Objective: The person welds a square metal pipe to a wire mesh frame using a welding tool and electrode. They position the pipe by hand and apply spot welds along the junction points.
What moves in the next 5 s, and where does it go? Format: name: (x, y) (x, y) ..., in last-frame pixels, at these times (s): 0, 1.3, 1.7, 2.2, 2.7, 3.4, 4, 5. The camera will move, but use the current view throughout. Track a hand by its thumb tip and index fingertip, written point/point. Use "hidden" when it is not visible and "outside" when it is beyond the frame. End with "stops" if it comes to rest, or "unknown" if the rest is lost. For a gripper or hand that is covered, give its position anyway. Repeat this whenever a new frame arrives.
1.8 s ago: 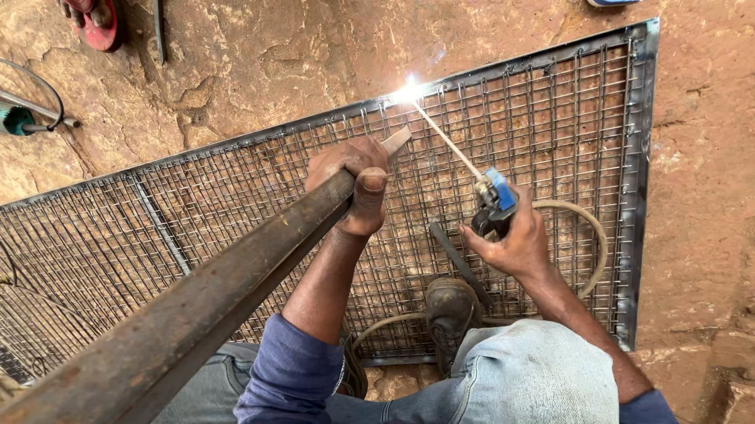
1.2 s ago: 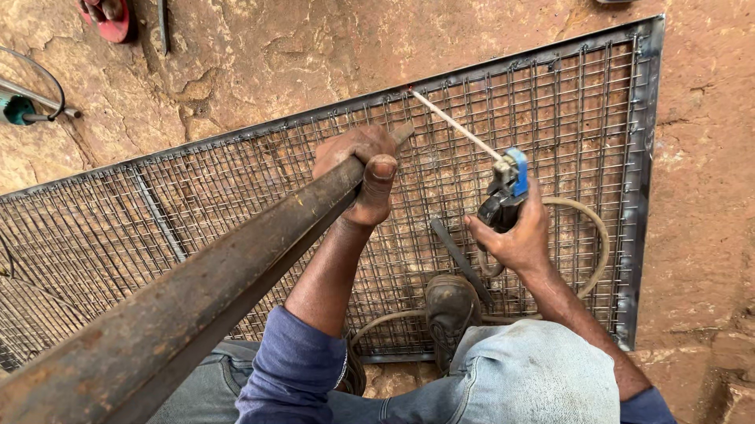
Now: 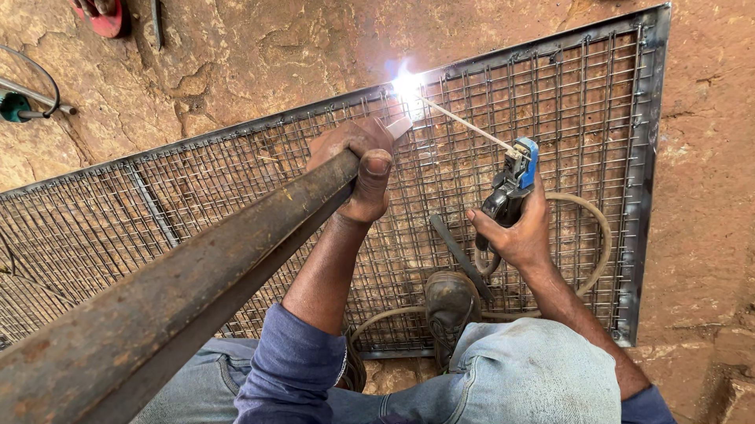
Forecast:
long rusty metal bar: (230, 261) (235, 256) (234, 254) (234, 253) (228, 250) (224, 239) (220, 63) (162, 63)
blue and black welding electrode holder with rod: (511, 185) (512, 184) (515, 187) (514, 182) (518, 185) (521, 184) (576, 207) (516, 177)
left hand: (379, 163)/(377, 164) (392, 146)/(394, 138) (386, 166)/(385, 158) (383, 162)/(384, 159) (384, 166)/(383, 158) (381, 167)/(383, 157) (375, 62)/(373, 72) (241, 48)/(254, 72)
right hand: (472, 212)/(505, 173) (473, 210)/(501, 178) (474, 211)/(504, 177) (474, 209)/(505, 175) (476, 212)/(510, 174) (480, 209)/(513, 172) (536, 220)/(565, 192) (480, 203)/(501, 174)

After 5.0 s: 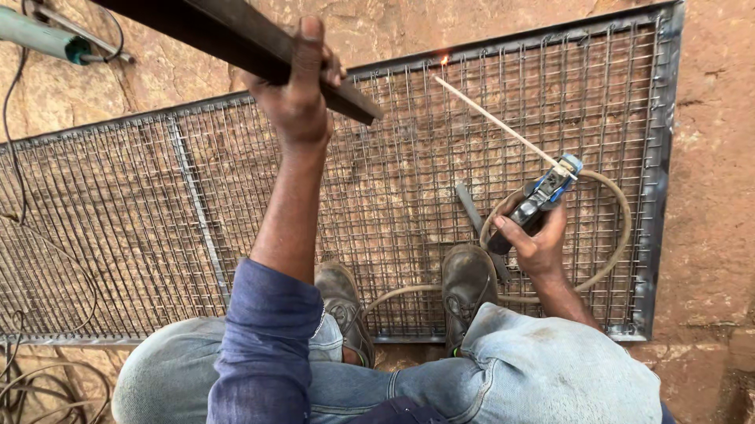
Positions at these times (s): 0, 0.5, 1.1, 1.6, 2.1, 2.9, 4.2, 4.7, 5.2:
long rusty metal bar: (230, 35) (224, 61) (230, 241) (221, 220) (224, 217) (228, 209) (223, 199) (219, 116) (264, 51)
blue and black welding electrode holder with rod: (540, 198) (534, 195) (483, 187) (473, 180) (472, 185) (469, 184) (482, 188) (543, 202) (555, 226)
left hand: (308, 32)/(312, 58) (343, 70)/(342, 88) (382, 143)/(381, 154) (377, 128)/(377, 141) (380, 131)/(378, 143) (384, 130)/(381, 146) (386, 131)/(386, 141) (380, 107)/(371, 123) (371, 72)/(367, 85)
right hand: (502, 219)/(525, 194) (496, 216)/(521, 188) (446, 209)/(481, 175) (437, 198)/(467, 171) (439, 207)/(471, 176) (436, 207)/(466, 180) (445, 208)/(483, 171) (532, 210)/(542, 184) (531, 231)/(536, 218)

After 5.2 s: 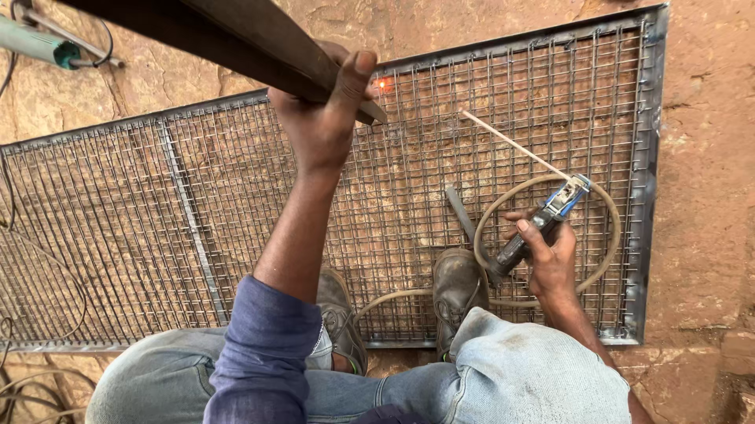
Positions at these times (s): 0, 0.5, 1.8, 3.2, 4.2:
long rusty metal bar: (248, 41) (135, 47) (174, 78) (192, 75) (234, 60)
blue and black welding electrode holder with rod: (546, 219) (538, 210) (438, 169) (424, 165) (421, 162)
left hand: (357, 63)/(353, 77) (181, 18)/(186, 40) (305, 76)/(292, 118) (323, 75)/(312, 103) (324, 70)/(309, 75)
right hand: (522, 225)/(527, 212) (513, 226)/(519, 201) (435, 187)/(427, 154) (427, 178)/(411, 151) (425, 175)/(411, 146)

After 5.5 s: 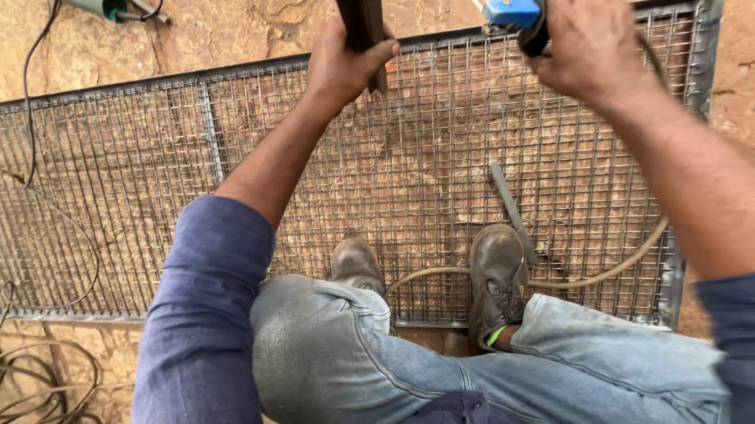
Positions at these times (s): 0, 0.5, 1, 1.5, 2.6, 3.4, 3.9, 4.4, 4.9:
long rusty metal bar: (362, 21) (353, 30) (284, 59) (268, 58) (268, 58) (275, 59) (279, 59) (289, 55) (229, 79)
blue and black welding electrode holder with rod: (527, 18) (495, 70) (457, 102) (421, 124) (416, 134) (421, 128) (426, 114) (439, 94) (421, 100)
left hand: (395, 48)/(387, 45) (378, 27)/(359, 13) (306, 50)/(286, 39) (306, 74)/(290, 70) (311, 82)/(306, 87) (315, 77)/(307, 72) (318, 79)/(307, 80) (321, 66)/(298, 59) (235, 58)/(214, 47)
right hand: (538, 51)/(551, 12) (497, 102)/(508, 54) (465, 123)/(466, 86) (426, 143)/(424, 105) (425, 158)/(417, 123) (427, 148)/(422, 111) (426, 136)/(430, 98) (427, 125)/(447, 80) (413, 131)/(425, 86)

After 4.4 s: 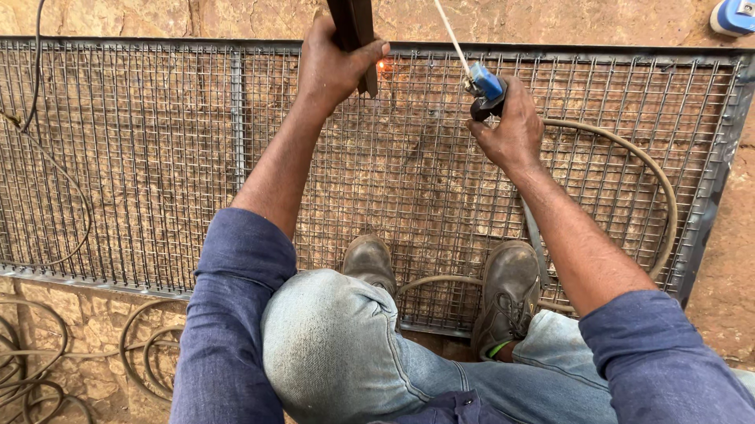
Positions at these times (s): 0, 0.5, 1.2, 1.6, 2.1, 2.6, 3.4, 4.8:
long rusty metal bar: (353, 26) (285, 40) (268, 44) (266, 46) (269, 46) (269, 46) (272, 44) (299, 21)
blue and black welding electrode holder with rod: (490, 94) (471, 97) (436, 98) (403, 129) (400, 128) (403, 127) (408, 124) (540, 130)
left hand: (385, 44)/(360, 32) (298, 19)/(275, 3) (314, 67)/(300, 68) (318, 79)/(305, 77) (316, 77)/(305, 83) (312, 73)/(302, 80) (319, 75)/(305, 73) (330, 59)/(316, 49)
right hand: (470, 124)/(501, 81) (456, 127)/(480, 84) (426, 131)/(444, 84) (408, 143)/(407, 115) (408, 149)/(403, 115) (412, 154)/(409, 118) (416, 148)/(415, 116) (499, 174)/(550, 91)

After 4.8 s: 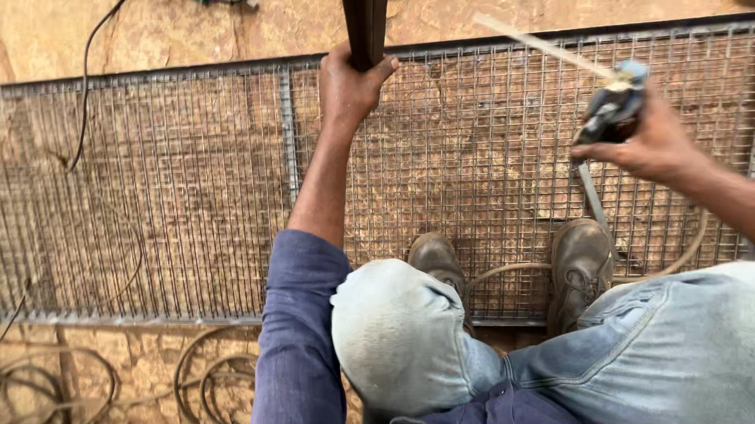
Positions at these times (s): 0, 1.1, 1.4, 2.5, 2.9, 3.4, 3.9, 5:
long rusty metal bar: (366, 26) (350, 64) (342, 65) (250, 87) stops
blue and black welding electrode holder with rod: (616, 108) (495, 50) (494, 55) (442, 77) (437, 123) (426, 132) (423, 130) (440, 92)
left hand: (396, 60)/(380, 51) (393, 95)/(380, 93) (391, 97)/(374, 95) (329, 106)/(314, 106) (336, 110)/(322, 110) stops
right hand: (575, 156)/(622, 69) (476, 47)/(510, 19) (476, 56)/(505, 31) (458, 98)/(455, 60) (449, 142)/(434, 111) (437, 146)/(422, 120) (433, 146)/(418, 117) (429, 131)/(448, 77)

